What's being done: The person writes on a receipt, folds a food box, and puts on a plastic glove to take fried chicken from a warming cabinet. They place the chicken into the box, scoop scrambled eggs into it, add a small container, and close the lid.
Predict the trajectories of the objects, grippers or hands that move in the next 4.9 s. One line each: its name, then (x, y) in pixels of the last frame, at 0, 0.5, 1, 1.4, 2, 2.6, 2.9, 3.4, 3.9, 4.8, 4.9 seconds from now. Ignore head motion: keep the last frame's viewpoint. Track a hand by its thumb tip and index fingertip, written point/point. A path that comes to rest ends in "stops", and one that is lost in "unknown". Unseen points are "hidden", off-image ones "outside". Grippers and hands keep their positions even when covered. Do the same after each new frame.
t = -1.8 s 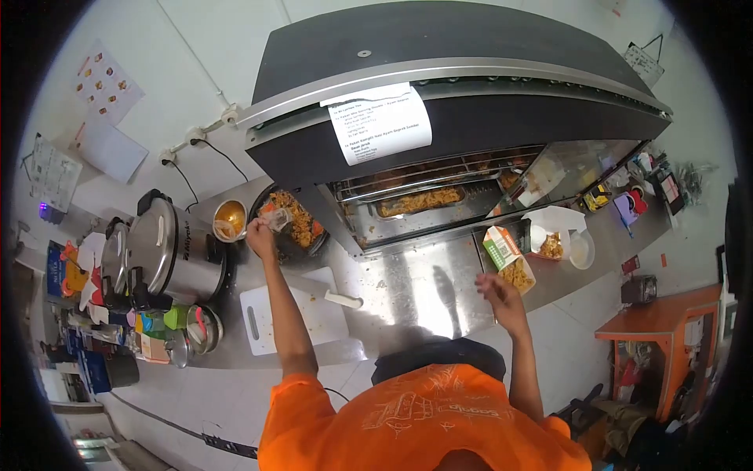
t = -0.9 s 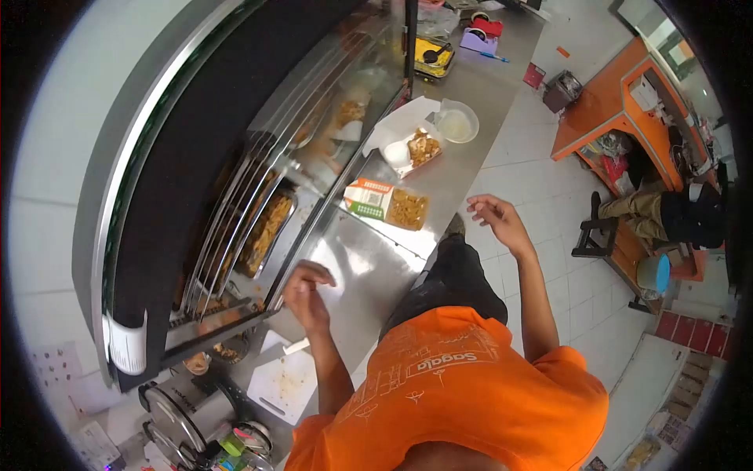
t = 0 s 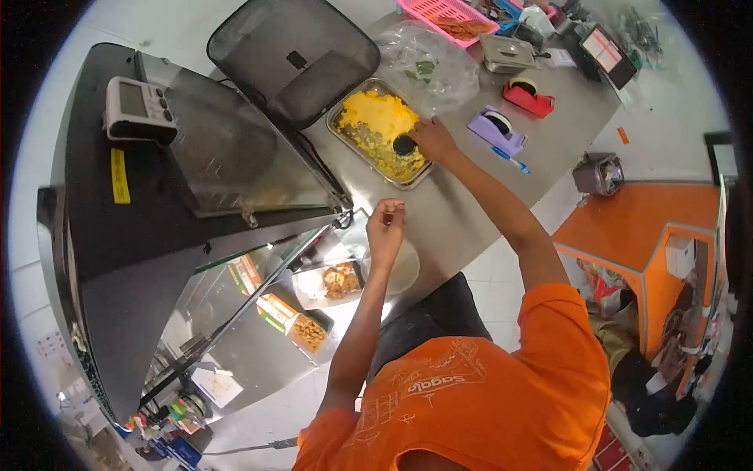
black serving scoop: (406, 144) (395, 104) (400, 131) (402, 172) (413, 208) (340, 285) (336, 285) (392, 224) (395, 129) stops
portion of scrambled egg: hidden hidden hidden (405, 176) (405, 209) (341, 296) stops
orange sauce packet: hidden hidden hidden hidden hidden hidden hidden hidden (467, 24) (419, 260) (377, 282)
left hand: (404, 203)/(406, 202) (401, 181)/(391, 178) (401, 178)/(392, 175) (403, 181)/(392, 177) (350, 285)/(352, 280) (303, 357)/(301, 353) (301, 359)/(297, 353) (313, 338)/(315, 342) (424, 228)/(429, 228) (430, 271)/(434, 268) (420, 295)/(423, 293)
right hand: (423, 139)/(417, 133) (411, 116)/(402, 97) (406, 145)/(405, 132) (413, 170)/(412, 162) (413, 199)/(407, 199) (353, 301)/(333, 288) (342, 307)/(326, 293) (399, 247)/(391, 230) (476, 11)/(477, 12) (418, 246)/(426, 243) (381, 273)/(383, 274)

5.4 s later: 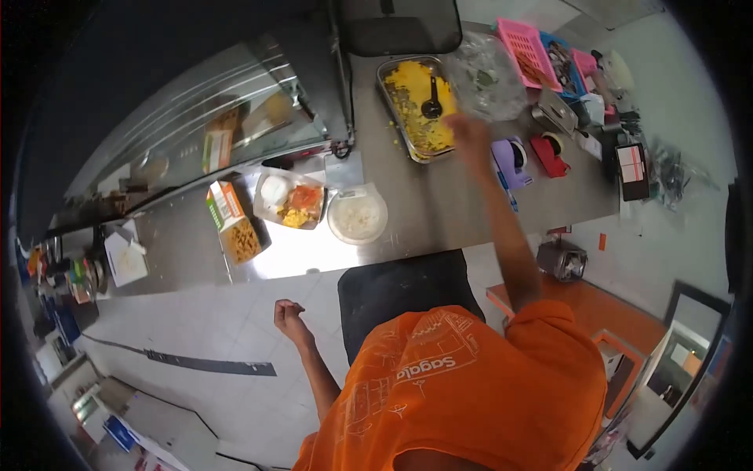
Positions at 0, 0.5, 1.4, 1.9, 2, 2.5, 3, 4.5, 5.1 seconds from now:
small white, green and orange food box: (233, 221) (233, 221) (233, 221) (233, 221) (234, 221) (233, 238) (233, 237) (233, 231) (234, 230)
green leaf garnish: hidden hidden (333, 220) (307, 193) stops
left hand: (292, 301)/(293, 303) (316, 283)/(318, 281) (221, 292)/(222, 290) (205, 227)/(196, 220) (213, 216)/(198, 207) (194, 242)/(198, 229) (203, 247)/(216, 246) (217, 254)/(220, 249) (218, 251)/(225, 244)
right hand: (451, 119)/(444, 120) (483, 75)/(487, 70) (314, 215)/(312, 211) (239, 221)/(242, 213) (220, 210)/(226, 199) (234, 228)/(232, 216) (226, 225)/(233, 226) (236, 230)/(236, 235) (233, 229)/(236, 233)

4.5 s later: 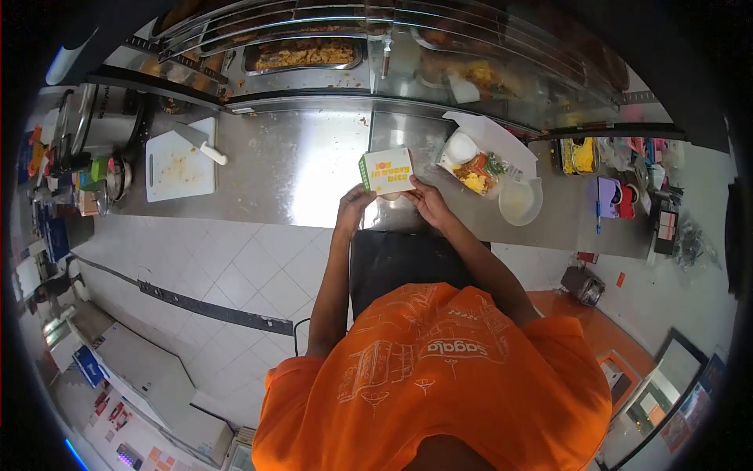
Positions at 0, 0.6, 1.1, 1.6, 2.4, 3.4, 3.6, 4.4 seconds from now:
left hand: (374, 190)/(376, 185) (371, 187)/(377, 182) (373, 185)/(380, 181) (374, 177)/(365, 172) (377, 176)/(369, 168) (376, 173)/(367, 178) (375, 175)/(372, 177) (377, 175)/(376, 164)

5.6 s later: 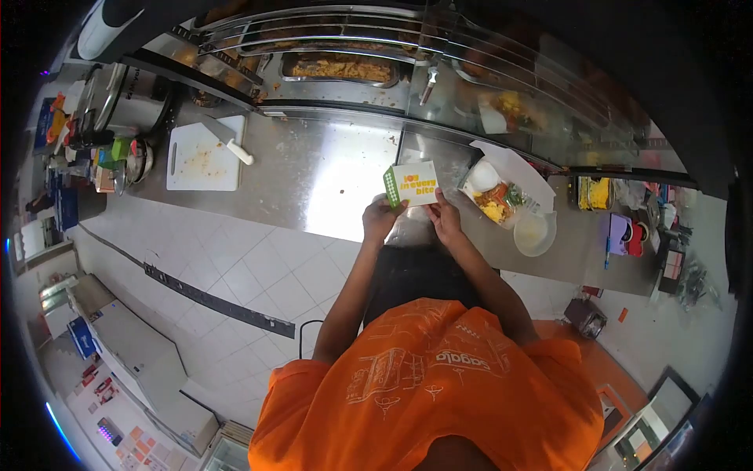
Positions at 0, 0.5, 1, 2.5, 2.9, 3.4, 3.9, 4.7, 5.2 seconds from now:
small white, green and orange food box: (412, 184) (410, 183) (410, 183) (393, 192) (503, 270) (576, 249) (571, 251) (575, 240) (575, 240)
red meal box with white interior: (501, 187) (501, 187) (501, 187) (501, 187) (501, 187) (501, 187) (501, 187) (500, 191) (464, 186)
portion of scrambled egg: (494, 212) (494, 212) (494, 212) (494, 212) (494, 212) (494, 212) (494, 212) (487, 208) (458, 209)
green leaf garnish: (514, 195) (514, 195) (514, 195) (514, 195) (514, 195) (514, 195) (514, 195) (505, 191) (478, 191)
left hand: (406, 199)/(399, 204) (402, 199)/(398, 200) (401, 199)/(402, 191) (424, 204)/(404, 176) (533, 283)/(523, 245) (598, 267)/(598, 233) (598, 270)/(588, 233) (482, 184)/(469, 167) (431, 168)/(425, 168)
right hand: (439, 185)/(429, 190) (438, 186)/(426, 190) (436, 187)/(426, 191) (627, 248)/(626, 246) (622, 257)/(618, 253) (608, 262)/(603, 262) (595, 252)/(586, 246) (566, 216)/(570, 203) (501, 176)/(499, 166)

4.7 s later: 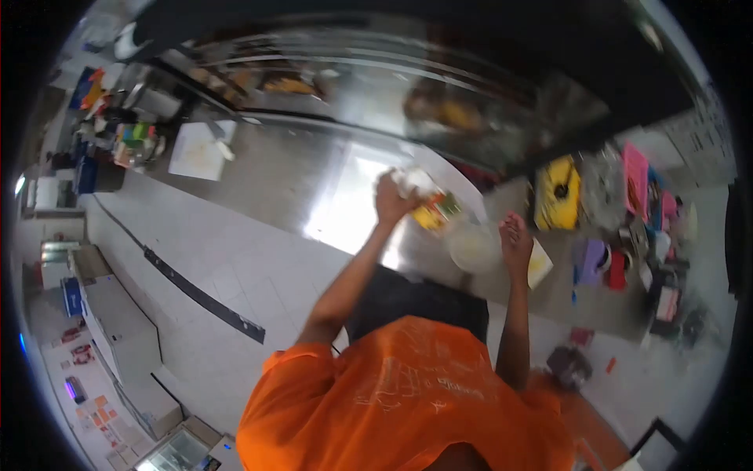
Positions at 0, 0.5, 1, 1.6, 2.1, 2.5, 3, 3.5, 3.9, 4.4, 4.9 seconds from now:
red meal box with white interior: (433, 197) (400, 191) (366, 188) (376, 202) (378, 199) (388, 206) (394, 211) (381, 211) (379, 211) (381, 207) (384, 199)
portion of scrambled egg: (428, 219) (394, 215) (376, 215) (381, 218) (388, 224) (394, 229) hidden hidden hidden hidden hidden
green leaf garnish: (449, 204) (416, 200) hidden hidden hidden hidden hidden hidden hidden hidden hidden
left hand: (415, 190)/(401, 172) (365, 172)/(362, 173) (341, 165)/(329, 139) (365, 190)/(370, 184) (346, 190)/(342, 169) (353, 185)/(352, 188) (362, 205)/(358, 190) (351, 221)/(363, 196) (345, 220)/(351, 208) (355, 229)/(364, 218) (385, 214)/(382, 191)
right hand: (503, 222)/(512, 210) (422, 176)/(425, 169) (374, 207)/(378, 187) (381, 197)/(376, 187) (397, 204)/(406, 197) (413, 203)/(411, 210) (420, 211)/(418, 218) (398, 236)/(399, 207) (393, 238)/(396, 215) (396, 232)/(396, 229) (416, 232)/(417, 223)

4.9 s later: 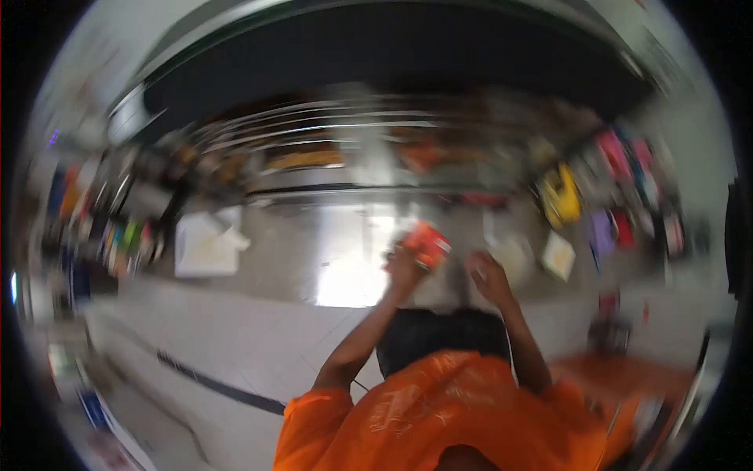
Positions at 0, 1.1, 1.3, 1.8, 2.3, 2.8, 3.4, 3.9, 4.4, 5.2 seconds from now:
small white, green and orange food box: (558, 256) (558, 256) (558, 256) (558, 256) (558, 256) (559, 254) (613, 280) (588, 248) (584, 253) (584, 253)
red meal box with white interior: (422, 247) (423, 253) (425, 254) (426, 248) (423, 247) (469, 236) (579, 253) (567, 255) stops
left hand: (428, 260)/(420, 241) (436, 262)/(428, 248) (437, 267)/(428, 248) (436, 268)/(427, 247) (439, 268)/(426, 246) (478, 256)/(469, 231) (578, 270)/(589, 248) (489, 285)/(493, 281) (348, 359)/(348, 353) (246, 322)/(246, 316)
right hand: (472, 266)/(469, 258) (609, 253)/(607, 251) (608, 258)/(604, 261) (437, 261)/(439, 262) (440, 261)/(447, 260) (549, 255)/(578, 248) (607, 280)/(627, 274) (583, 248)/(600, 237) (394, 266)/(393, 262) (307, 166)/(322, 144)

